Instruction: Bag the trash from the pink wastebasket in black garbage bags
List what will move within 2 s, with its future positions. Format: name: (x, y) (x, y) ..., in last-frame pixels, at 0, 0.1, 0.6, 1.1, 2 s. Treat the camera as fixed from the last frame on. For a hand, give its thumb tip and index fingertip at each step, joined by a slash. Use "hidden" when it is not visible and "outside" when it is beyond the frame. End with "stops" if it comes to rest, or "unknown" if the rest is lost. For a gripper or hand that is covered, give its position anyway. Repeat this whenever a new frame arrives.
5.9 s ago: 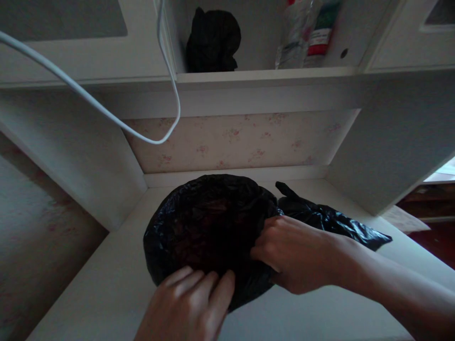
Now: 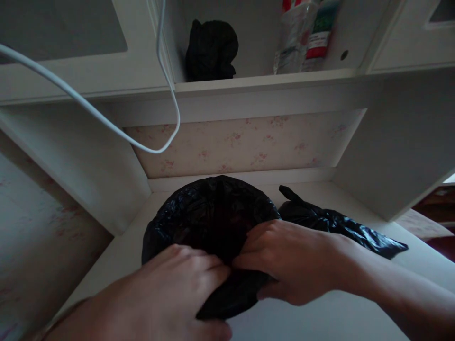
pink plastic wastebasket: (217, 237) (217, 239) (208, 245) (207, 239) (204, 234)
empty black garbage bag: (213, 237) (214, 237) (208, 247) (206, 239) (205, 236)
left hand: (222, 319)/(228, 289) (221, 309)/(227, 299) (153, 272)/(179, 250) (205, 282)/(200, 278) (195, 272)/(189, 263)
right hand: (260, 297)/(245, 281) (262, 286)/(260, 278) (253, 300)/(225, 257) (232, 292)/(239, 272) (230, 303)/(234, 256)

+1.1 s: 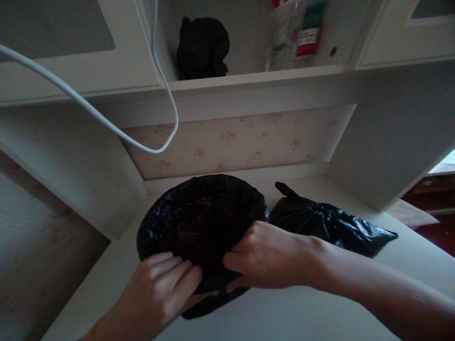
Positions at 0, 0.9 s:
left hand: (203, 282)/(199, 278) (193, 272)/(187, 263)
right hand: (230, 290)/(237, 270) (228, 300)/(232, 254)

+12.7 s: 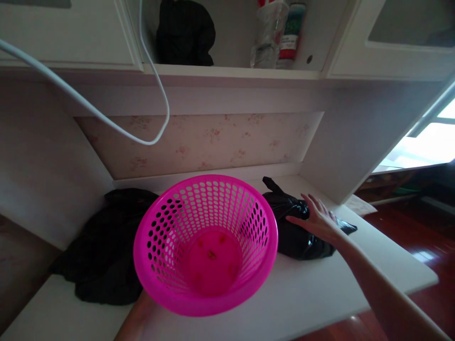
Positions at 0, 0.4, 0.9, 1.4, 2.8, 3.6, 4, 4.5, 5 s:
black garbage bag with trash: (302, 227) (296, 222) (327, 160) (276, 143) (213, 241) (216, 240) (213, 233) (213, 241) (213, 236)
right hand: (291, 214)/(304, 195) (286, 206)/(288, 202) (336, 149)/(351, 135) (283, 97)/(317, 68) (211, 221)/(195, 201) (226, 221)/(222, 222) (253, 203)/(250, 205) (233, 214)/(230, 221) (251, 201)/(244, 191)

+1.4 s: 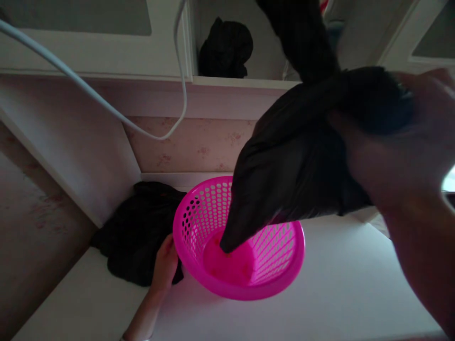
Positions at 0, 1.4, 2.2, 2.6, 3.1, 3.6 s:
black garbage bag with trash: (309, 152) (237, 237) (238, 237) (236, 230) (237, 237) (239, 232)
right hand: (323, 112)/(357, 88) (237, 218)/(222, 199) (249, 220)/(244, 221) (276, 207)/(272, 208) (257, 214)/(253, 221) (277, 204)/(269, 194)

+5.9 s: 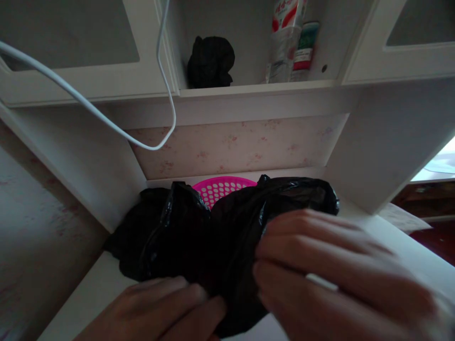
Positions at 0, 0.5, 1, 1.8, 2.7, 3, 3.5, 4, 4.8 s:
black garbage bag with trash: (231, 246) (211, 252) (222, 248) (222, 245) (222, 249) (221, 248) (218, 249) (221, 246) (236, 233)
right hand: (267, 265)/(258, 269) (265, 256)/(273, 259) (259, 285)/(242, 274) (272, 260)/(279, 258) (272, 193)/(271, 189) (264, 190)/(266, 192) (248, 198)/(244, 203) (258, 194)/(255, 202) (257, 202)/(259, 190)

